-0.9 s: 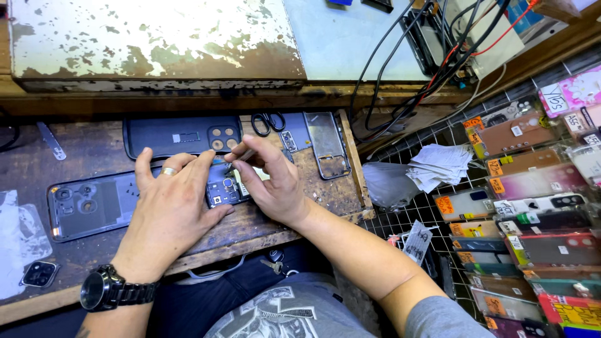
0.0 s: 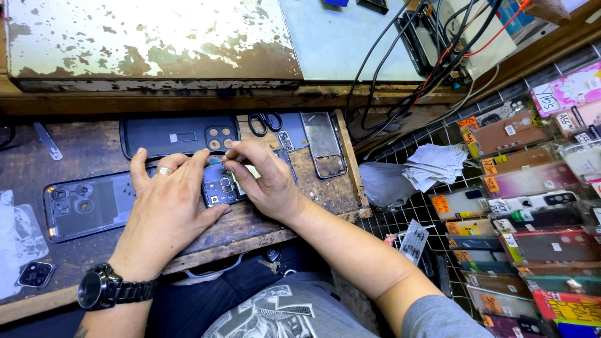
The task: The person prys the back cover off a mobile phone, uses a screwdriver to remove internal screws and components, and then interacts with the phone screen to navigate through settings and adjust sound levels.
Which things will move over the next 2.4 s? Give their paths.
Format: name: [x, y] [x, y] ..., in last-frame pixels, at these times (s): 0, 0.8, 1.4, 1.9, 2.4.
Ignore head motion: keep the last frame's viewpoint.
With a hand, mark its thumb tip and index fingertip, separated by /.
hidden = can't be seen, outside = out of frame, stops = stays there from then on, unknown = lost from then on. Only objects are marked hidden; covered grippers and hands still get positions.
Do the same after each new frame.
thin metal tweezers: [233, 158] [230, 157] [232, 156] [252, 151] [321, 147]
left hand: [223, 209]/[205, 153] [220, 209]/[209, 171] [221, 174]/[220, 170] [230, 174]/[221, 176] [222, 165]/[220, 166]
right hand: [227, 165]/[233, 143] [224, 171]/[219, 143] [233, 161]/[222, 135] [251, 156]/[259, 130] [320, 152]/[338, 131]

